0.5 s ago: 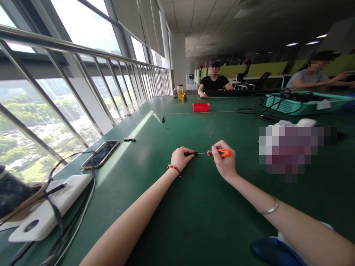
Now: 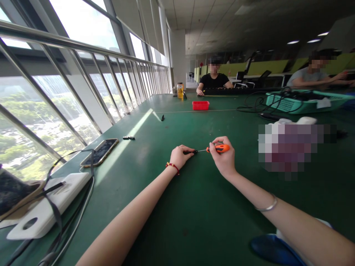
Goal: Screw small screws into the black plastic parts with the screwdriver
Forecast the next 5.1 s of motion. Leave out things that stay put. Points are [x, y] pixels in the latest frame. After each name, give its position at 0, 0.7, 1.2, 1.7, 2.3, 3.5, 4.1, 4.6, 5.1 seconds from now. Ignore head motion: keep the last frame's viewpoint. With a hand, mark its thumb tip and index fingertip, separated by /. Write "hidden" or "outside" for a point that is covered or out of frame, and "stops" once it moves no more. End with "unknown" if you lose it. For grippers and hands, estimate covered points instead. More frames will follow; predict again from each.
right hand: [210, 145]/[215, 145] [211, 147]/[220, 146] [211, 147]/[218, 147] [211, 147]/[218, 148] [211, 146]/[219, 147] [208, 148]/[215, 142] [206, 148]/[212, 142] stops

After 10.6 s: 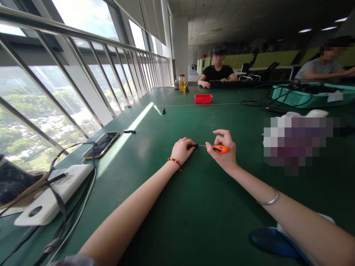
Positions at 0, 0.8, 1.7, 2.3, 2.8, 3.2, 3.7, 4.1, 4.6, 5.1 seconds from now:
orange and black screwdriver: [214, 148] [213, 144] [213, 148] [213, 146] [215, 146] [214, 146] [208, 145] [206, 144] [205, 140] [208, 139]
right hand: [207, 143]/[213, 135] [208, 143]/[213, 136] [207, 143]/[210, 139] [207, 143]/[211, 138] [207, 142]/[210, 139] [208, 142]/[215, 132] [208, 141]/[211, 136] [205, 141]/[204, 144] [207, 140]/[206, 138] [207, 143]/[214, 138]

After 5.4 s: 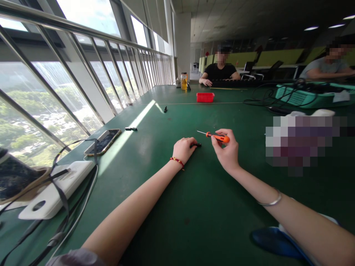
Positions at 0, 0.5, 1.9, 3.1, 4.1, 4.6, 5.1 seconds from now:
orange and black screwdriver: [214, 136] [214, 138] [213, 144] [211, 141] [211, 145] [213, 149] [213, 148]
right hand: [212, 138]/[216, 135] [211, 139]/[218, 139] [211, 140]/[218, 144] [206, 145]/[213, 136] [207, 146]/[211, 135] [208, 146]/[209, 150] [206, 144]/[209, 146]

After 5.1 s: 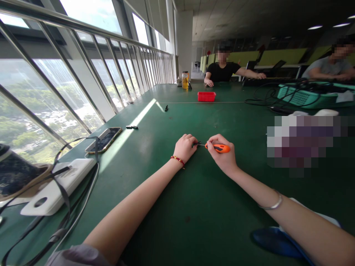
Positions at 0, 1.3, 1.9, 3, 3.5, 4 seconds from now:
right hand: [208, 143]/[210, 145] [205, 144]/[213, 133] [207, 146]/[210, 144] [207, 143]/[213, 136] [207, 144]/[214, 134] [207, 144]/[212, 137]

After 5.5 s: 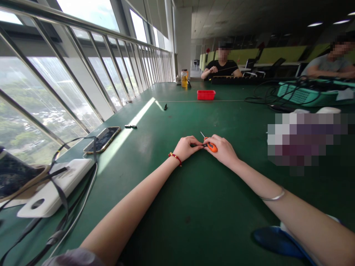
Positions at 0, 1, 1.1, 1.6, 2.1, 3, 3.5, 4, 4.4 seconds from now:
orange and black screwdriver: [209, 143] [209, 143] [209, 143] [210, 143] [217, 139] stops
small black plastic part: [199, 145] [202, 145] [202, 145] [201, 146] [201, 147] [140, 139] stops
left hand: [203, 147]/[203, 147] [202, 147]/[202, 146] [202, 147]/[202, 146] [202, 147]/[202, 146] [203, 150]/[203, 150] [142, 140]/[142, 140] stops
right hand: [206, 148]/[204, 146] [205, 148]/[204, 146] [205, 148]/[204, 146] [206, 148]/[205, 146] [214, 144]/[211, 141] stops

